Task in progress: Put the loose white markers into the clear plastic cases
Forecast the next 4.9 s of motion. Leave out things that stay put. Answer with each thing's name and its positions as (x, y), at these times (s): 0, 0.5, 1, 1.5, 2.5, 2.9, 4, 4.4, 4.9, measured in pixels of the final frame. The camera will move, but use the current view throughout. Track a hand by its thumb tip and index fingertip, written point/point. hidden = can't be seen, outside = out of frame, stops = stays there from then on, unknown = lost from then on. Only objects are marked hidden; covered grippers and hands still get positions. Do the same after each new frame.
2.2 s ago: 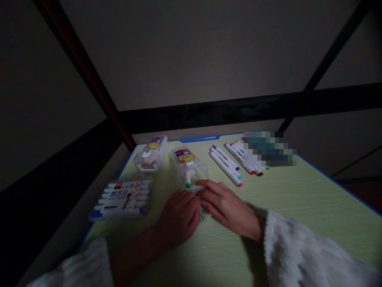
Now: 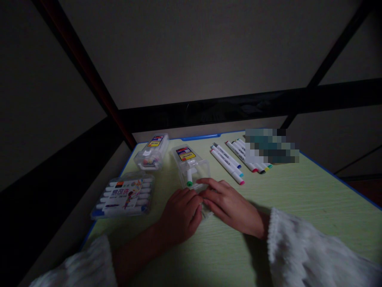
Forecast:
left hand: (200, 204)/(202, 209) (201, 204)/(203, 208) (201, 204)/(202, 209) (201, 204)/(203, 209) (199, 205)/(203, 208) (197, 203)/(203, 201) (193, 197)/(194, 182) (194, 198)/(199, 186) (196, 200)/(203, 181)
right hand: (205, 201)/(199, 201) (205, 200)/(198, 201) (205, 200)/(199, 201) (205, 201)/(199, 202) (213, 190)/(203, 183) (217, 186)/(210, 177) (213, 192)/(204, 187) (212, 192)/(204, 189) (212, 192)/(205, 190)

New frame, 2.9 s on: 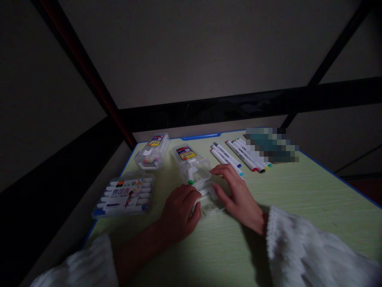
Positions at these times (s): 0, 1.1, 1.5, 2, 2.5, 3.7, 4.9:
white marker with green cap: (190, 174) (190, 174) (191, 170) (194, 169) (194, 170) (200, 168) (200, 168)
left hand: (197, 202)/(202, 200) (193, 196)/(194, 181) (194, 197)/(199, 184) (196, 199)/(203, 180) (194, 196)/(198, 181) (193, 197)/(198, 178) (191, 201)/(201, 196)
right hand: (217, 185)/(209, 176) (213, 191)/(204, 186) (212, 191)/(204, 188) (212, 191)/(205, 189) (211, 192)/(205, 191) (210, 193)/(200, 191) (215, 187)/(214, 193)

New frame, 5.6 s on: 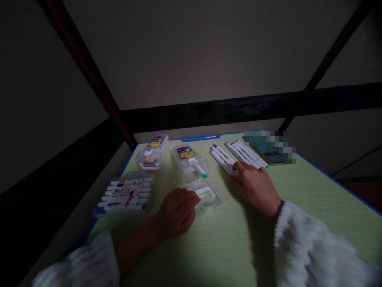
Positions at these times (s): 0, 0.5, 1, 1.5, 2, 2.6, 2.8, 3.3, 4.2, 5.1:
white marker with pink cap: (224, 165) (225, 167) (221, 169) (218, 157) (213, 153) (203, 164) (197, 171) (188, 183) (186, 208) (206, 228)
left hand: (192, 205)/(201, 204) (194, 205)/(202, 205) (195, 205)/(202, 206) (194, 205)/(202, 206) (195, 205)/(203, 206) (194, 204)/(203, 200) (193, 206)/(207, 197) (194, 207)/(209, 194) (201, 214)/(215, 204) (207, 214)/(217, 199)
right hand: (233, 176)/(234, 172) (231, 178)/(235, 176) (232, 179)/(234, 177) (228, 175)/(231, 175) (224, 175)/(225, 175) (219, 186)/(219, 186) (217, 192)/(216, 192) (212, 202)/(209, 199) (212, 200)/(208, 197) (213, 193)/(203, 188)

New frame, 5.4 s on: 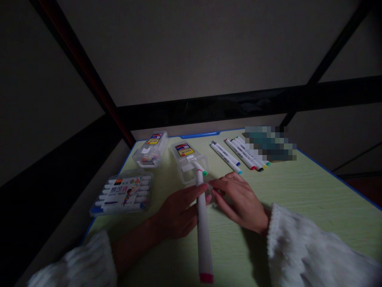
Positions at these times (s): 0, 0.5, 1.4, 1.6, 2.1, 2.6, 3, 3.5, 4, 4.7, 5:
white marker with pink cap: (202, 219) (201, 204) (200, 196) (200, 195) (202, 192) (203, 185) (202, 183) (202, 181) (202, 178) (202, 176) (201, 175)
left hand: (198, 213)/(212, 197) (198, 203)/(204, 192) (194, 198)/(202, 187) (194, 198)/(202, 187) (192, 198)/(201, 190) (192, 198)/(201, 191) (192, 198)/(202, 189) (193, 197)/(203, 186) (195, 197)/(204, 182) stops
right hand: (214, 193)/(205, 189) (212, 206)/(200, 203) (208, 232)/(200, 220) (209, 228)/(200, 218) (211, 218)/(204, 213) (211, 208)/(206, 204) (210, 205)/(206, 202) (209, 198)/(207, 199) (208, 195)/(202, 191) (207, 193)/(202, 186) (205, 193)/(204, 187)

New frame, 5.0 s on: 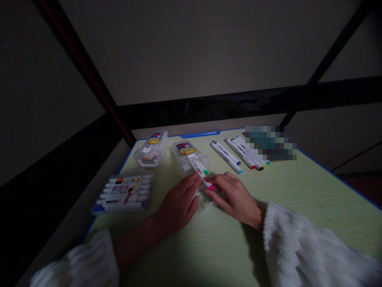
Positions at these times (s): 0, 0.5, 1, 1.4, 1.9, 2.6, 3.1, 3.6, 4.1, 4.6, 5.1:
right hand: (206, 191)/(204, 186) (208, 190)/(204, 185) (209, 189)/(205, 186) (208, 188)/(206, 186) (207, 187)/(205, 185) (206, 185)/(207, 186) stops

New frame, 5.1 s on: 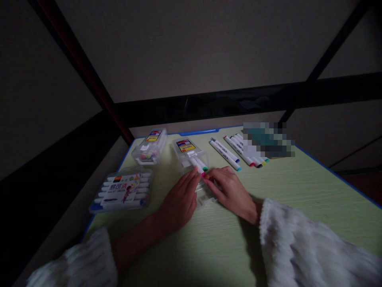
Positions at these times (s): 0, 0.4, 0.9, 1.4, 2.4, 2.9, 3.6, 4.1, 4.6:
right hand: (204, 180)/(206, 185) (205, 180)/(205, 184) (205, 180)/(203, 181) (207, 179)/(204, 177) (207, 179)/(204, 180) (207, 179)/(203, 180) (207, 179)/(203, 180) (207, 179)/(202, 180) (207, 179)/(198, 173)

